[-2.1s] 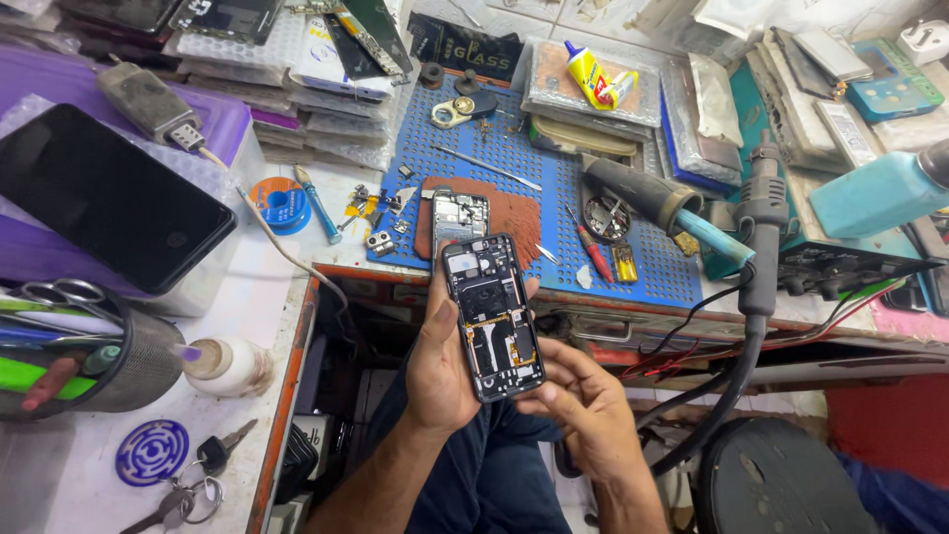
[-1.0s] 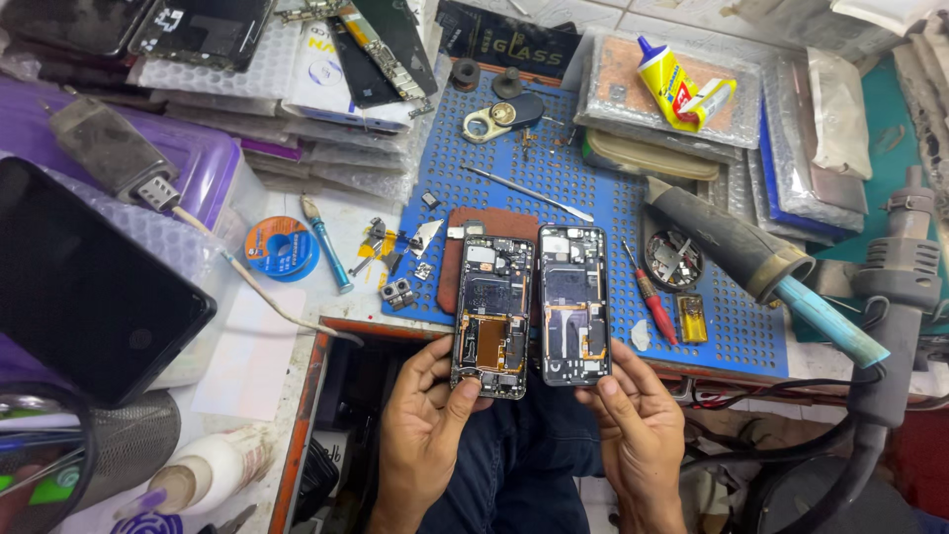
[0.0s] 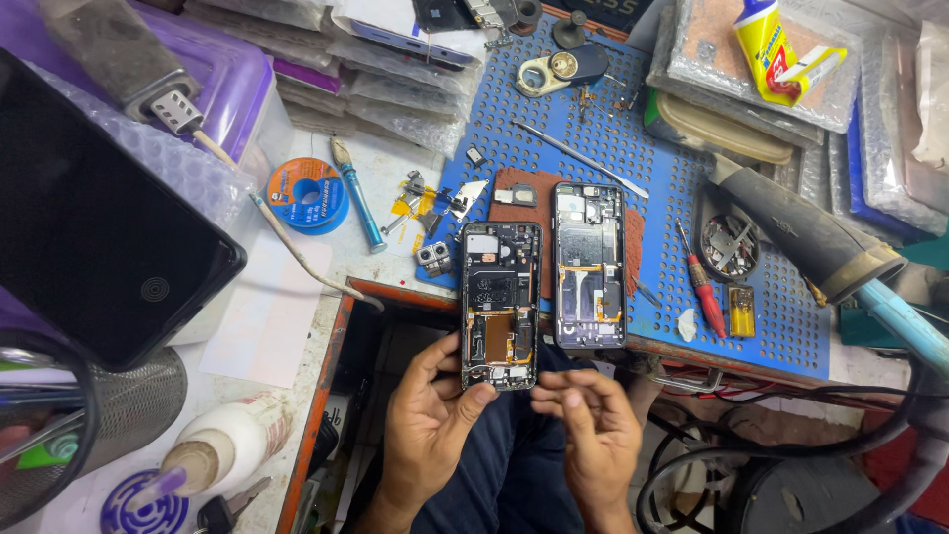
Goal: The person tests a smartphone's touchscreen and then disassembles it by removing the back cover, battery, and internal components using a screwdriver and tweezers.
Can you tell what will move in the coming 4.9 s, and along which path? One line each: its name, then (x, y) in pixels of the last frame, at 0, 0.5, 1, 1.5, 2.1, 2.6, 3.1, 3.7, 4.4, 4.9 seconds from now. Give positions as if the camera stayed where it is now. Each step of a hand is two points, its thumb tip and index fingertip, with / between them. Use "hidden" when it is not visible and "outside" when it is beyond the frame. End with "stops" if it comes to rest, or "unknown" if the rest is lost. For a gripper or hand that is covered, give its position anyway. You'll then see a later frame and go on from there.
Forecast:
open black phone frame with orange flex cable: (500, 306) (511, 311) (509, 310) (511, 309) (500, 331) (489, 353) (472, 380) (471, 385) (503, 377) (454, 391)
white squeeze bottle with purple nozzle: (231, 444) (231, 444) (231, 444) (231, 444) (231, 444) (231, 444) (231, 444) (231, 444) (281, 426) (612, 339)
left hand: (486, 388)/(466, 333) (495, 399)/(474, 340) (493, 396)/(474, 341) (499, 399)/(476, 339) (458, 380)/(469, 330) (425, 383)/(485, 329) (422, 396)/(485, 350) (421, 392)/(489, 359) (389, 381)/(483, 368) (386, 399)/(489, 353)
right hand: (576, 392)/(581, 366) (543, 388)/(542, 355) (543, 389)/(542, 356) (547, 389)/(545, 355) (541, 405)/(538, 372) (536, 422)/(532, 388) (499, 421)/(503, 380) (487, 425)/(491, 392) (267, 497)/(256, 410) (595, 379)/(577, 344)

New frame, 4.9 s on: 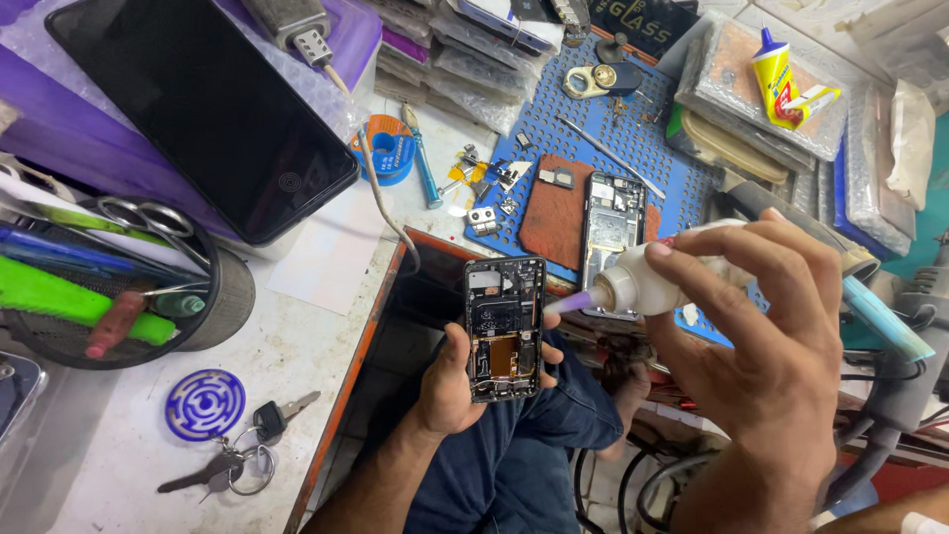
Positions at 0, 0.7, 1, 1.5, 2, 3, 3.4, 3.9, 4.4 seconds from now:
white squeeze bottle with purple nozzle: (670, 271) (630, 298) (631, 296) (627, 295) (627, 304) (233, 380) (250, 373) stops
left hand: (446, 326)/(534, 304) (454, 335)/(538, 310) (453, 336)/(538, 311) (456, 333)/(539, 317) (448, 330)/(535, 305) (447, 316)/(531, 288) (439, 320)/(528, 287) (458, 330)/(532, 296) (465, 334)/(527, 300)
right hand: (653, 304)/(659, 252) (587, 368)/(573, 315) (584, 368)/(569, 312) (594, 343)/(563, 310) (614, 322)/(610, 276) (264, 430)/(288, 350) (327, 428)/(336, 366) (526, 357)/(530, 326) (525, 351)/(539, 326)

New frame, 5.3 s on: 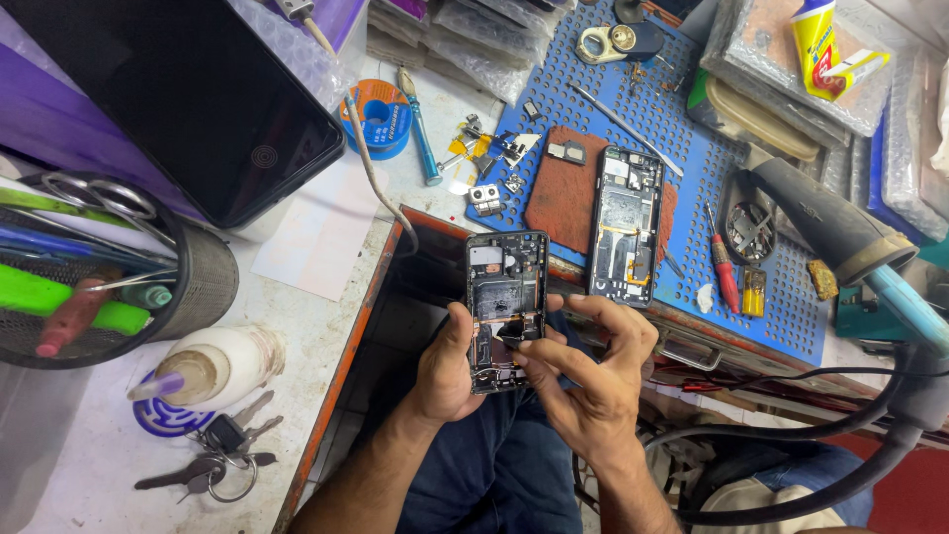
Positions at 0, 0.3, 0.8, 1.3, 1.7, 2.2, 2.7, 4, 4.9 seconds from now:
open black phone frame with orange flex cable: (504, 311) (512, 316) (520, 323) (523, 321) (520, 319) (520, 318) (520, 319) (503, 314) (495, 307)
left hand: (449, 303)/(540, 292) (452, 306)/(547, 301) (472, 322)/(542, 305) (472, 315)/(539, 301) (470, 311)/(534, 307) (472, 315)/(537, 314) (472, 318)/(543, 304) (437, 288)/(536, 276) (437, 300)/(523, 269)
right hand: (519, 360)/(528, 348) (525, 368)/(533, 358) (520, 366)/(519, 341) (527, 362)/(527, 353) (528, 371)/(530, 354) (529, 381)/(534, 367) (529, 389)/(534, 376) (573, 385)/(583, 369) (558, 399)/(566, 381)

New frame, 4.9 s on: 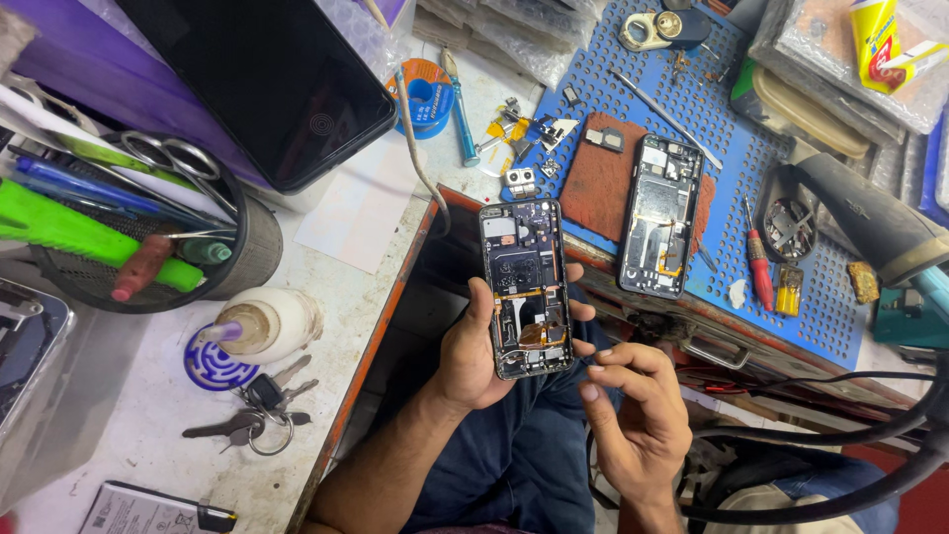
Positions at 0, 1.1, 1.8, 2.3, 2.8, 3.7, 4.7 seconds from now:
open black phone frame with orange flex cable: (526, 289) (523, 295) (526, 295) (537, 293) (542, 291) (541, 301) (548, 307)
red-handled screwdriver: (758, 263) (758, 263) (758, 263) (758, 263) (777, 252) (574, 403) (569, 403)
left hand: (469, 278)/(557, 253) (459, 278)/(558, 261) (464, 271)/(566, 263) (477, 267)/(563, 257) (483, 260)/(573, 256) (483, 264)/(577, 267) (487, 269)/(583, 281)
right hand: (584, 386)/(595, 369) (551, 414)/(561, 400) (537, 421)/(551, 398) (639, 397)/(658, 380) (775, 271)/(797, 271) (590, 412)/(593, 385) (582, 404)/(583, 375)

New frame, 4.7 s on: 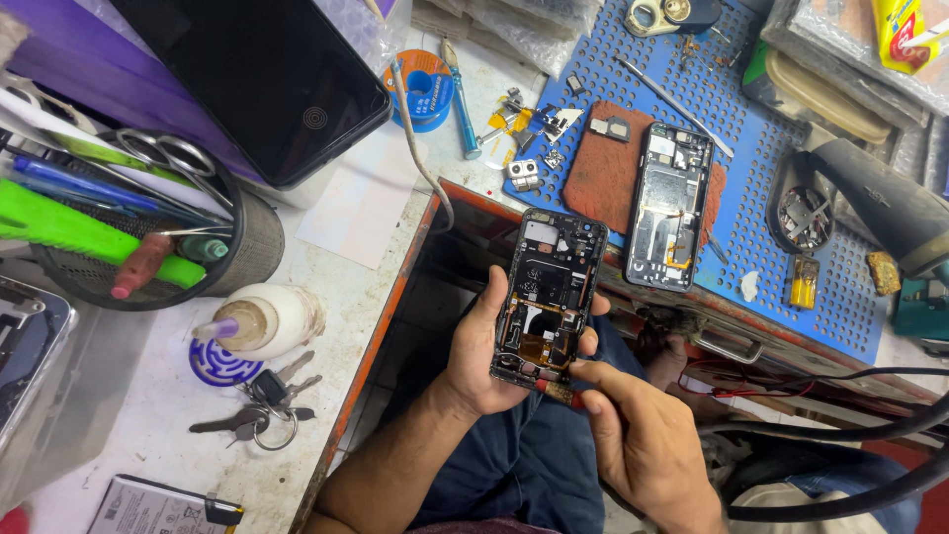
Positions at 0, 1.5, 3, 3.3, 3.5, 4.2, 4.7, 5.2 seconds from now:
open black phone frame with orange flex cable: (549, 300) (552, 296) (549, 297) (550, 295) (549, 295) (635, 222) (641, 166) (609, 153)
red-handled screwdriver: (571, 396) (586, 397) (593, 398) (593, 396) (590, 402) (666, 353) (692, 304) (780, 271)
left hand: (487, 262)/(584, 273) (493, 262)/(586, 269) (493, 262)/(590, 277) (493, 263)/(583, 267) (491, 266)/(582, 271) (567, 186)/(674, 201) (577, 134)/(686, 135) (536, 134)/(645, 111)
right hand: (585, 397)/(585, 367) (579, 414)/(601, 361) (580, 413)/(611, 379) (582, 397)/(607, 362) (575, 415)/(601, 381) (657, 360)/(680, 354) (692, 316)/(727, 305) (722, 260)/(758, 224)

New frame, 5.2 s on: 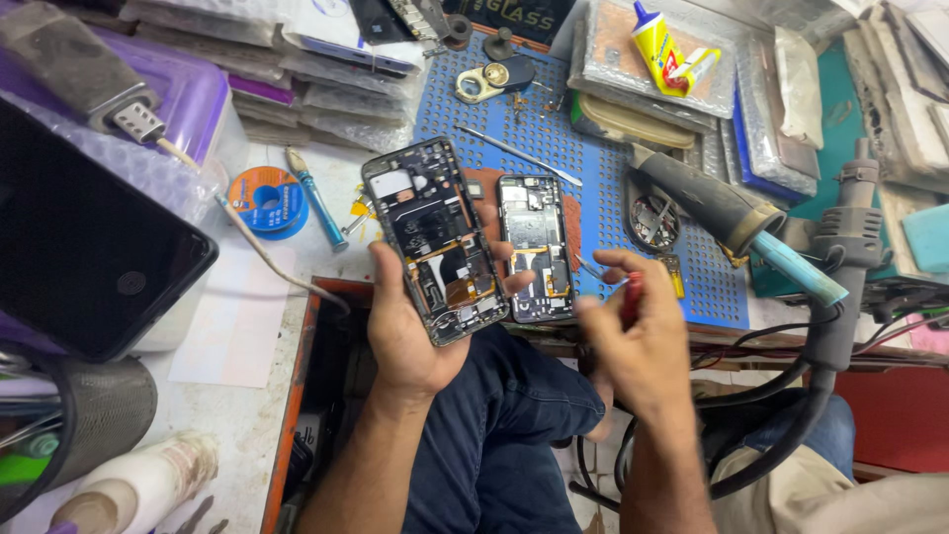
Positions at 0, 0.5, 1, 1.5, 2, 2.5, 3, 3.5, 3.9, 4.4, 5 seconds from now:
open phone frame with silver interior: (537, 249) (544, 238) (541, 241) (546, 238) (555, 204) (544, 206) stops
open black phone frame with orange flex cable: (437, 242) (440, 255) (443, 262) (436, 264) (445, 273) (444, 269) (448, 270) (449, 272) (448, 272) (447, 271) (421, 258)
red-handled screwdriver: (630, 289) (599, 294) (660, 236) (585, 291) (608, 255) (581, 348) (535, 337) (532, 332) (531, 330) (532, 339) (546, 353)
left hand: (364, 244)/(459, 198) (372, 262)/(457, 213) (379, 269)/(462, 226) (370, 274)/(453, 222) (382, 269)/(463, 229) (377, 265)/(462, 228) (383, 270)/(472, 235) (385, 270)/(475, 236) (385, 270)/(472, 235) (383, 270)/(472, 237) (360, 280)/(435, 217)
right hand: (578, 296)/(600, 255) (526, 306)/(611, 237) (619, 232)/(636, 215) (524, 313)/(593, 246) (543, 273)/(603, 216) (599, 354)/(630, 314) (549, 343)/(597, 319) (548, 335)/(594, 310) (547, 333)/(592, 306) (556, 342)/(597, 324) (573, 362)/(616, 347)

